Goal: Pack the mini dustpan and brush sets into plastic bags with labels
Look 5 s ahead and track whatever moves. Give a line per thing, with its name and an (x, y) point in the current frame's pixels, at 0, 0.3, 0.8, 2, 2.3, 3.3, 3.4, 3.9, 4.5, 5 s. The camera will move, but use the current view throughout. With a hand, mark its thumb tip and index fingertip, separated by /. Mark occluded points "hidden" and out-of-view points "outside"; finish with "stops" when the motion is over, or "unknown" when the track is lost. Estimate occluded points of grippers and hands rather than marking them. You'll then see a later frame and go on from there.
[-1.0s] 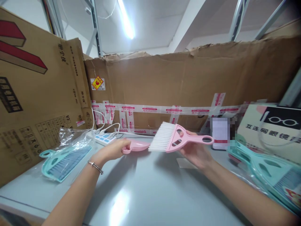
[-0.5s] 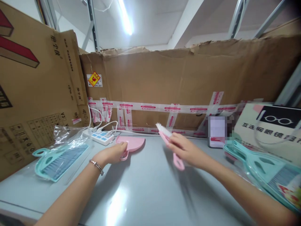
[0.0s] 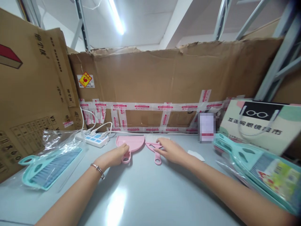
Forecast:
pink dustpan: (131, 144) (136, 149) stops
teal dustpan: (252, 161) (252, 161) (256, 158) (157, 141) (158, 140) (166, 136) (166, 136) (165, 136) (165, 140) (166, 140)
teal brush with blue bristles: (256, 163) (256, 163) (258, 159) (156, 140) (157, 138) (163, 132) (164, 133) (163, 133) (165, 137) (165, 138)
clear plastic bag: (261, 167) (261, 167) (270, 168) (160, 144) (154, 142) (154, 138) (155, 138) (161, 144) (119, 123) (100, 136)
yellow-green paper label: (278, 178) (278, 178) (278, 177) (167, 144) (167, 143) (168, 141) (168, 141) (170, 142) (173, 145) (174, 146)
left hand: (119, 158)/(127, 158) (121, 146)/(130, 140) (131, 143)/(137, 139) (144, 144)/(141, 137) (140, 143)/(134, 135) (143, 143)/(140, 150) (143, 141)/(141, 149) (159, 153)/(154, 162) (114, 129)/(115, 130) (136, 141)/(138, 139)
right hand: (156, 149)/(158, 147) (234, 145)/(237, 140) (245, 135)/(246, 134) (169, 141)/(175, 137) (172, 141)/(179, 136) (173, 141)/(179, 141) (173, 142)/(179, 142) (175, 141)/(179, 141) (177, 142)/(181, 142) (178, 142)/(175, 138)

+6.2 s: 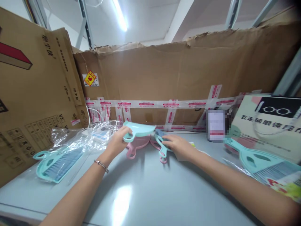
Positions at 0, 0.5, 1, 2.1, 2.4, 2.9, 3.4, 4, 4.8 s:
teal brush with blue bristles: (160, 143) (169, 144) stops
teal dustpan: (266, 169) (266, 169) (278, 165) (156, 139) (157, 137) (181, 132) (205, 115) (162, 145) (135, 130)
teal brush with blue bristles: (265, 168) (265, 168) (275, 161) (155, 136) (156, 135) (178, 131) (202, 115) (162, 143) (167, 141)
clear plastic bag: (270, 177) (270, 177) (291, 179) (161, 140) (161, 138) (107, 132) (103, 137) stops
yellow-green paper label: (286, 190) (286, 190) (297, 181) (167, 143) (167, 141) (191, 134) (197, 180) stops
left hand: (129, 138)/(131, 137) (129, 140)/(136, 138) (136, 138)/(141, 137) (144, 137)/(145, 133) (143, 137)/(144, 133) (106, 125)/(92, 123) (135, 130)/(132, 119) (152, 144)/(150, 133) (125, 144)/(137, 134)

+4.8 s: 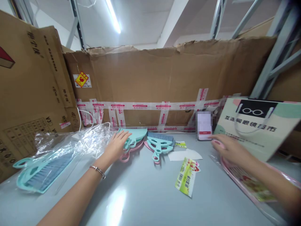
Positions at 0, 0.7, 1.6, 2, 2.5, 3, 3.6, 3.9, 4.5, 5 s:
pink dustpan: (240, 174) (212, 145) (152, 144) (172, 138) (163, 146) (159, 153) (142, 159) (137, 171) (157, 179) (158, 178)
pink brush with white bristles: (241, 173) (208, 140) (150, 141) (169, 136) (161, 144) (159, 151) (187, 136) (163, 160) (154, 170) (155, 169)
clear plastic bag: (252, 183) (227, 164) (154, 148) (119, 123) (101, 144) stops
yellow-green paper label: (256, 188) (224, 157) (163, 153) (186, 139) (176, 146) (179, 147) (184, 149) stops
left hand: (119, 147)/(131, 136) (131, 133)/(129, 125) (140, 139)/(135, 141) (102, 124)/(96, 124) (147, 145)/(144, 130) (149, 150)/(148, 140) (132, 134)/(136, 130) (144, 143)/(148, 138) (153, 149)/(154, 141) (153, 148)/(156, 145)
right hand: (214, 143)/(209, 141) (234, 131)/(237, 138) (166, 145)/(174, 142) (185, 136)/(198, 133) (174, 141)/(180, 139) (154, 152)/(153, 146) (187, 130)/(190, 134) (169, 142)/(170, 137) (156, 151)/(159, 150) (153, 148)/(150, 152)

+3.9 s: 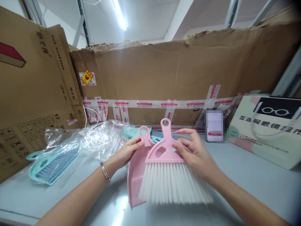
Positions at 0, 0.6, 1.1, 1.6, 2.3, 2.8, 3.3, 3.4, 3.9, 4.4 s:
pink dustpan: (139, 171) (160, 181) (160, 180) (159, 179) (160, 179) (165, 167) (161, 158) (161, 158) (161, 155) (153, 144)
pink brush with white bristles: (167, 161) (156, 171) (157, 170) (157, 169) (157, 169) (165, 158) (161, 152) (161, 152) (159, 149) (151, 138)
left hand: (146, 142)/(151, 137) (156, 149)/(157, 140) (156, 148)/(160, 145) (156, 147)/(160, 144) (156, 148)/(160, 145) (152, 152)/(156, 149) (145, 142)/(148, 148) (145, 143)/(149, 148) (144, 141)/(148, 143) (136, 134)/(147, 138)
right hand: (174, 142)/(175, 138) (160, 151)/(162, 150) (156, 148)/(153, 151) (155, 148)/(153, 152) (153, 148)/(156, 155) (172, 135)/(167, 136) (189, 145)/(195, 144) (187, 148)/(193, 146) (203, 126)/(205, 127) (168, 143)/(175, 145)

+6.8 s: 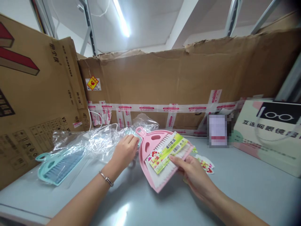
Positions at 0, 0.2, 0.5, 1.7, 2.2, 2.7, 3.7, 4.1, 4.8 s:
pink dustpan: (163, 157) (159, 162) (164, 151) (160, 146) (163, 155) (165, 149) (163, 139) (157, 139) (156, 140)
pink brush with white bristles: (158, 148) (155, 150) (159, 141) (158, 138) (160, 146) (162, 142) (160, 133) (154, 133) (153, 135)
clear plastic bag: (140, 130) (145, 137) (152, 131) (158, 135) (162, 151) (164, 146) (162, 140) (157, 141) (156, 141)
yellow-green paper label: (168, 153) (162, 157) (168, 148) (163, 148) (163, 153) (170, 149) (163, 139) (158, 137) (158, 140)
left hand: (138, 142)/(140, 144) (149, 152)/(150, 155) (147, 149)/(149, 152) (154, 153)/(151, 141) (149, 146)/(152, 148) (148, 152)/(153, 145) (150, 148)/(152, 143) (147, 146)/(147, 144) (144, 146)/(144, 143)
right hand: (167, 155)/(165, 154) (164, 158)/(161, 157) (168, 153)/(166, 151) (176, 144)/(173, 143) (171, 151)/(167, 151) (176, 148)/(171, 145) (174, 146)/(175, 150) (173, 150)/(181, 149) (170, 158)/(163, 154)

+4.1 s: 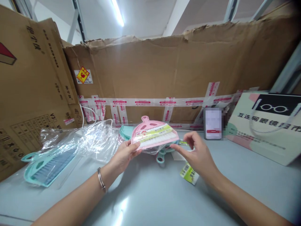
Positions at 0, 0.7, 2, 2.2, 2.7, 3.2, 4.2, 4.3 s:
yellow-green paper label: (154, 133) (154, 136) (157, 136) (158, 136) (157, 132) (155, 135) (159, 135) (159, 137)
left hand: (143, 142)/(143, 140) (140, 142)/(141, 139) (142, 144)/(143, 140) (142, 141)/(142, 144) (143, 142)/(146, 139) (139, 138)/(140, 138) (139, 141)/(143, 133) (138, 141)/(143, 133)
right hand: (171, 145)/(179, 144) (167, 154)/(160, 150) (172, 144)/(169, 135) (175, 142)/(176, 142) (174, 141)/(172, 134) (174, 146)/(176, 150) unknown

